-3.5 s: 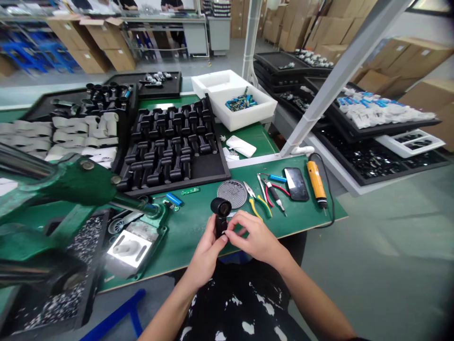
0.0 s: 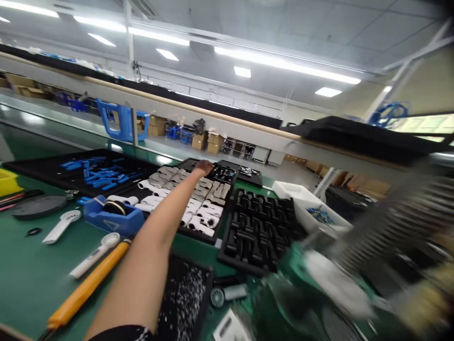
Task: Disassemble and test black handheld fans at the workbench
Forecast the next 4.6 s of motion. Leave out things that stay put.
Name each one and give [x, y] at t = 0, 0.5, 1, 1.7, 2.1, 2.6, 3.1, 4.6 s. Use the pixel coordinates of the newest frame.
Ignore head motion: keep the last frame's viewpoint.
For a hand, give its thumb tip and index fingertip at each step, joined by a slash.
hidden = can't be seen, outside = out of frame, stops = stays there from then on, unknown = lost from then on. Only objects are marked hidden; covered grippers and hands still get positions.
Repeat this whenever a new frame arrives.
black handheld fan: hidden hidden hidden outside [312, 305] [304, 245] stops
black handheld fan: hidden hidden hidden [307, 239] [311, 240] [415, 310] [380, 330] outside

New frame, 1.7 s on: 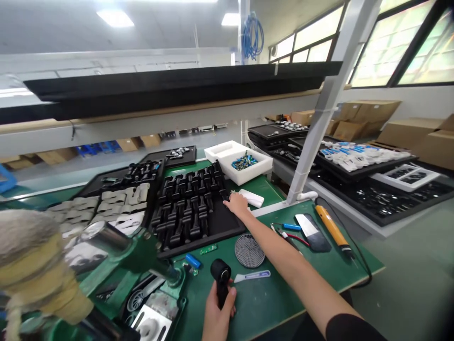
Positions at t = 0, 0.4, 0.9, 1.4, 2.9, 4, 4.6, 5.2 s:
black handheld fan: [221, 281] [210, 257] [223, 202] stops
black handheld fan: [226, 195] [225, 196] [262, 219] [251, 243] [235, 277] [235, 272] [229, 277] [221, 273]
left hand: [235, 284]/[232, 280] [218, 263]/[219, 260] [229, 203]/[224, 199] [236, 235]/[244, 232] [235, 287]/[235, 271] [238, 285]/[243, 281] [237, 286]/[240, 280] unknown
right hand: [224, 201]/[228, 198] [222, 203]/[224, 200] [266, 234]/[259, 219] [257, 251]/[248, 243] [239, 288]/[231, 278] [253, 293]/[250, 292] [254, 283]/[254, 287] [245, 167]/[245, 172]

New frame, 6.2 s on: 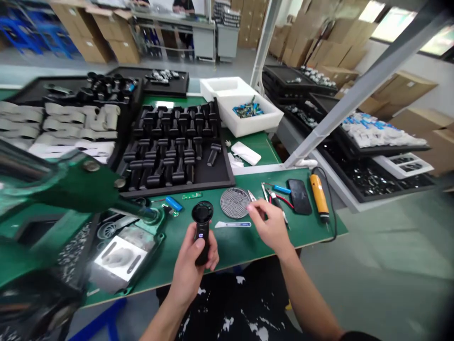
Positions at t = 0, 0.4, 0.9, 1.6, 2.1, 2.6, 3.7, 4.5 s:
black handheld fan: [202, 230] [214, 239] [211, 240] [212, 241] [216, 240] [218, 236] [224, 239] [202, 207]
metal tweezers: [265, 192] [265, 192] [265, 192] [265, 192] [265, 190] [241, 246] hidden [242, 238]
left hand: [206, 234]/[211, 226] [211, 246]/[225, 236] [201, 248]/[224, 238] [217, 248]/[217, 238] [219, 237]/[224, 235] [222, 240]/[217, 225] [227, 237]/[224, 221] [211, 216]/[210, 196]
right hand: [251, 204]/[249, 209] [269, 223]/[267, 218] [277, 214]/[276, 210] [278, 212]/[273, 210] [267, 195]/[269, 199] [237, 252]/[235, 257] [231, 252]/[230, 261] [238, 238]/[237, 246]

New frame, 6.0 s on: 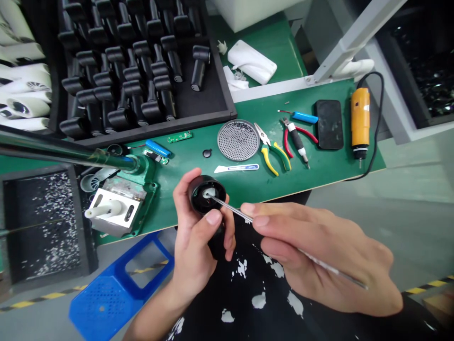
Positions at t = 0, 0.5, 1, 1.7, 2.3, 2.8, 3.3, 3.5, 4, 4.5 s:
black handheld fan: [210, 209] [211, 201] [211, 202] [213, 202] [219, 199] [215, 197] [210, 202] [210, 204] [212, 203] hidden
metal tweezers: [288, 241] [277, 238] [295, 249] [299, 253] [319, 245] [284, 230] [322, 249] [311, 256] [301, 254] [290, 216]
left hand: [218, 205]/[200, 171] [221, 202]/[205, 175] [220, 200]/[203, 169] [225, 198]/[204, 170] [240, 205]/[210, 172] [224, 197]/[208, 168] [223, 208]/[202, 168] [225, 207]/[202, 170] [227, 203]/[206, 171] unknown
right hand: [263, 234]/[251, 230] [259, 227]/[247, 226] [257, 239]/[246, 231] [262, 240]/[250, 233] [274, 218]/[262, 243] [263, 230]/[247, 219] [302, 253]/[261, 237] [277, 253]/[253, 231] [257, 237]/[237, 233] [262, 210]/[246, 213]

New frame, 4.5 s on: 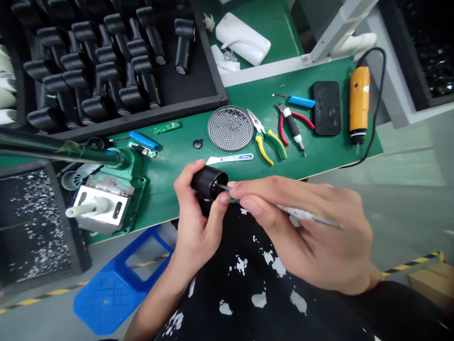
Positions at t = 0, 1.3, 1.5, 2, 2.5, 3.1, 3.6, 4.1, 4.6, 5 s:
black handheld fan: hidden [203, 189] [202, 189] [203, 189] [203, 189] [189, 178] [198, 181] [192, 178] stops
metal tweezers: [281, 207] [273, 245] [276, 248] [274, 244] [268, 231] [267, 153] [247, 161] [242, 162] stops
right hand: [250, 201]/[232, 205] [241, 229]/[219, 223] [242, 234]/[218, 224] [242, 227]/[223, 222] [241, 226]/[222, 207] [274, 147]/[259, 147] [250, 156]/[239, 159] [244, 157]/[234, 161] stops

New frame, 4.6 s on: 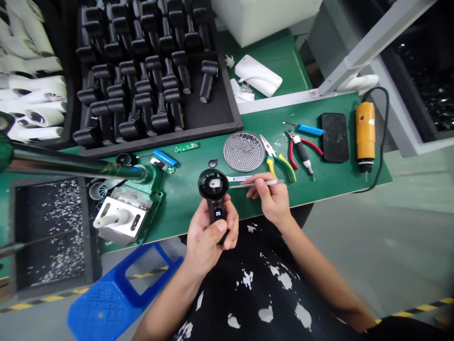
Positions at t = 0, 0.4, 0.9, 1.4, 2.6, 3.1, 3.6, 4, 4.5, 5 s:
black handheld fan: [216, 201] [217, 202] [204, 198] [182, 200] [200, 204] [196, 212] [204, 206] [205, 202] [216, 192] [212, 220]
metal tweezers: [256, 184] [257, 183] [258, 183] [258, 184] [302, 167] [276, 120] [277, 132] stops
left hand: [227, 219]/[231, 199] [229, 223]/[233, 201] [203, 206]/[211, 194] [191, 210]/[193, 200] [208, 211]/[214, 196] [208, 224]/[213, 207] [214, 223]/[221, 206] [217, 218]/[223, 201] [223, 202]/[212, 188] [228, 215]/[219, 201]
right hand: [257, 180]/[248, 182] [257, 180]/[248, 182] [259, 180]/[250, 181] [258, 180]/[250, 181] [315, 160]/[292, 170] [281, 129]/[272, 112] [285, 142]/[276, 130] [306, 140]/[301, 131] [302, 150]/[303, 140] unknown

